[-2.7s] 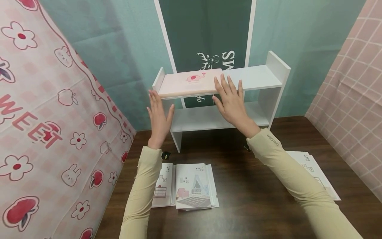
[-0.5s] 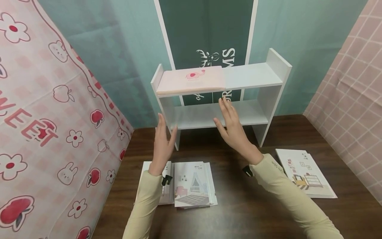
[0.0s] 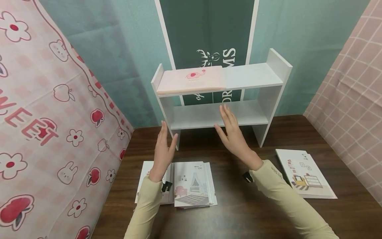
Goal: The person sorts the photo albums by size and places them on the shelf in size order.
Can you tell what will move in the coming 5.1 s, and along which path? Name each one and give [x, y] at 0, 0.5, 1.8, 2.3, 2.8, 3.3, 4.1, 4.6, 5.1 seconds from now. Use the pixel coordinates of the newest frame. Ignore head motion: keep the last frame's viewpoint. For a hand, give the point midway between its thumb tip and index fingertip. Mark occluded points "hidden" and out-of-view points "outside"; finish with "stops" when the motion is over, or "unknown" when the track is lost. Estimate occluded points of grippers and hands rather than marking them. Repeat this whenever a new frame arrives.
left hand: [174, 129] [174, 134] [174, 146] [174, 150] [174, 154] [176, 159] [176, 169] [177, 173] [179, 177]
right hand: [222, 117] [222, 122] [223, 133] [222, 137] [222, 141] [222, 146] [220, 157] [218, 164] [218, 170]

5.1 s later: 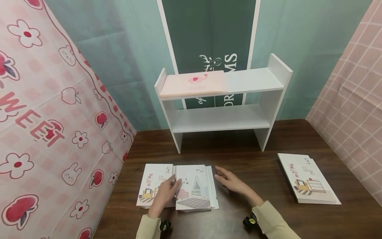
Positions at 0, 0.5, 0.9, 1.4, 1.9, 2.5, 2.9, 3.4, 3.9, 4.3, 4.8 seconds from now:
white photo albums with tent and armchair cover: [196, 188] [196, 188] [196, 188] [197, 188] [197, 188] [198, 188] [198, 187] [197, 183] [197, 179] [197, 175] [196, 172]
left hand: [181, 180] [182, 182] [183, 183] [184, 183] [185, 183] [185, 183] [186, 185] [187, 190] [186, 189] [188, 185] [186, 183]
right hand: [219, 173] [219, 177] [218, 178] [219, 178] [219, 178] [218, 181] [217, 183] [215, 185] [214, 185] [213, 183] [212, 181]

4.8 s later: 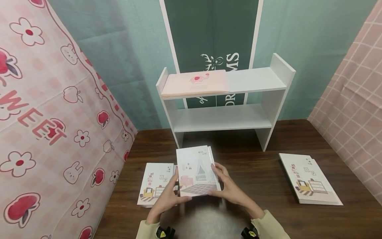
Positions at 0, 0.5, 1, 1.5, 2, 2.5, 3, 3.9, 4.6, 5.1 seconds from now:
white photo albums with tent and armchair cover: [197, 171] [196, 169] [195, 165] [194, 161] [193, 157] [194, 151] [195, 146] [194, 143] [191, 141] [191, 140]
left hand: [187, 183] [186, 181] [185, 177] [184, 174] [184, 169] [184, 164] [184, 159] [183, 154] [180, 152] [179, 151]
right hand: [214, 181] [213, 180] [213, 177] [213, 173] [212, 168] [212, 163] [213, 158] [211, 152] [208, 151] [207, 150]

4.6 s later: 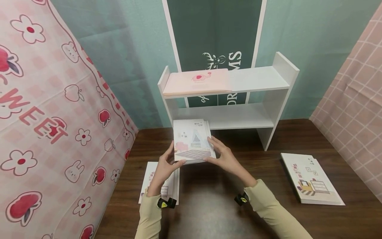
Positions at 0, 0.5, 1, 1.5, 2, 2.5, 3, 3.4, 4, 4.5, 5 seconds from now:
white photo albums with tent and armchair cover: [193, 141] [192, 139] [192, 138] [192, 136] [192, 135] [192, 134] [192, 133] [192, 132] [192, 130] stops
left hand: [182, 151] [181, 150] [180, 149] [180, 148] [180, 147] [180, 146] [180, 144] [181, 142] stops
right hand: [209, 150] [209, 150] [208, 148] [207, 147] [206, 147] [207, 145] [207, 144] [207, 143] stops

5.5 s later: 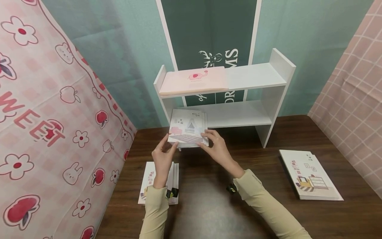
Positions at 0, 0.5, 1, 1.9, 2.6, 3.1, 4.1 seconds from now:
left hand: [176, 139] [175, 138] [175, 137] [176, 135] [177, 134] [177, 132] [177, 130]

